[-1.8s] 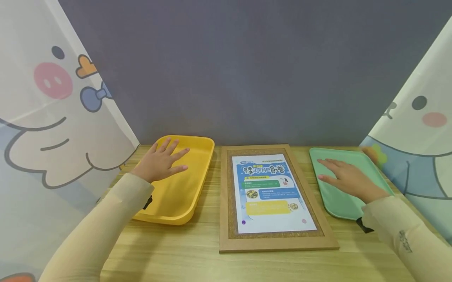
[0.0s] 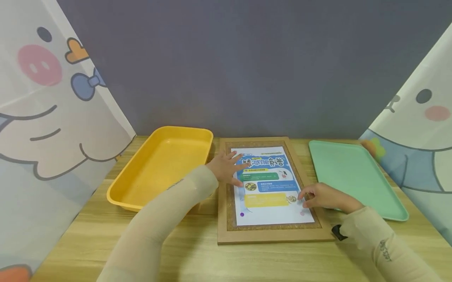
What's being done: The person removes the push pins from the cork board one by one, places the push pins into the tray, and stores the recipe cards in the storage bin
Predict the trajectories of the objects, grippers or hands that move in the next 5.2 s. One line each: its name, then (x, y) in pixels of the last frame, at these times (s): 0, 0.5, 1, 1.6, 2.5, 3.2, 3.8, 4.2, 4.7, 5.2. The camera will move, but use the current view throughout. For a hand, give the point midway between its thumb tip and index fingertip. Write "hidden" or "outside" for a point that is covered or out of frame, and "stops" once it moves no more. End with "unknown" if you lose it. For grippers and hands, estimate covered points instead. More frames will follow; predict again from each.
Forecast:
pink push pin: (302, 212) (302, 212) (302, 212) (302, 212) (301, 212) (301, 213) (302, 213) (301, 213) (302, 213) (300, 201)
right hand: (302, 208) (305, 216) (307, 219) (307, 218) (306, 217) (308, 219) (308, 220) (308, 219) (309, 219) (305, 206)

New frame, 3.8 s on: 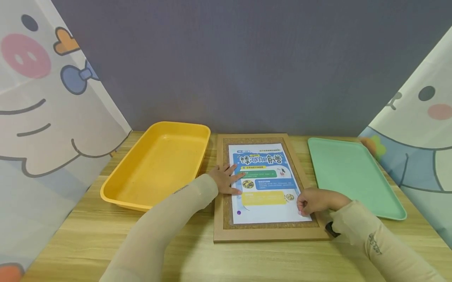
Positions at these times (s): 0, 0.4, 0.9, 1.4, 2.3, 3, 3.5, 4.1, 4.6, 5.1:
pink push pin: (299, 212) (299, 212) (300, 212) (298, 200) (303, 191) (303, 181) (307, 176) (313, 170) (320, 170) (323, 173)
right hand: (306, 219) (306, 219) (306, 218) (303, 206) (308, 196) (309, 185) (311, 180) (319, 174) (325, 173) unknown

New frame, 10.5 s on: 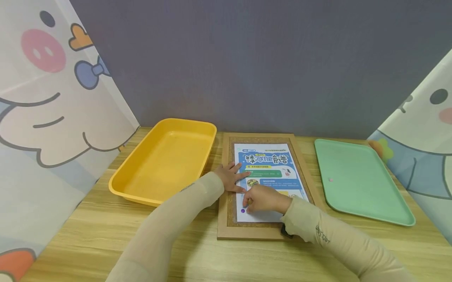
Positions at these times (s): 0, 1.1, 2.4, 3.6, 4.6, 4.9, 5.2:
purple push pin: (243, 211) (243, 211) (243, 211) (243, 212) (257, 203) (268, 196) (272, 193)
right hand: (246, 216) (245, 218) (245, 218) (246, 219) (260, 210) (270, 202) (275, 199)

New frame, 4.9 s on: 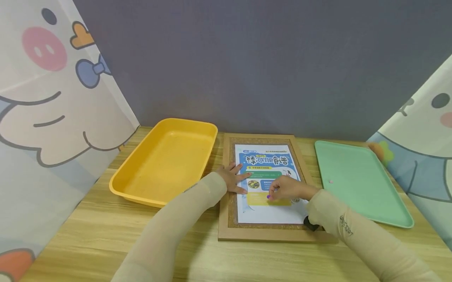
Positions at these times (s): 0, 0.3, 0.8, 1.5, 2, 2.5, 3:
purple push pin: (268, 197) (273, 194) (280, 189) (295, 186) (304, 183) (313, 182) (327, 182)
right hand: (271, 203) (276, 200) (282, 195) (299, 190) (308, 188) (318, 188) (332, 187)

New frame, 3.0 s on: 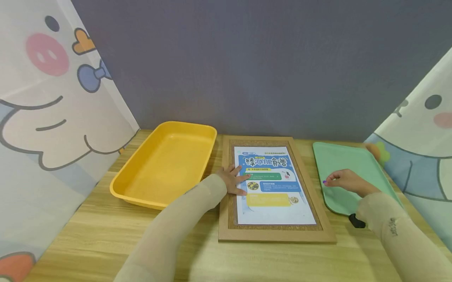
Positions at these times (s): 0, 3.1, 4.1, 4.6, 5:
purple push pin: (325, 182) hidden (342, 188) stops

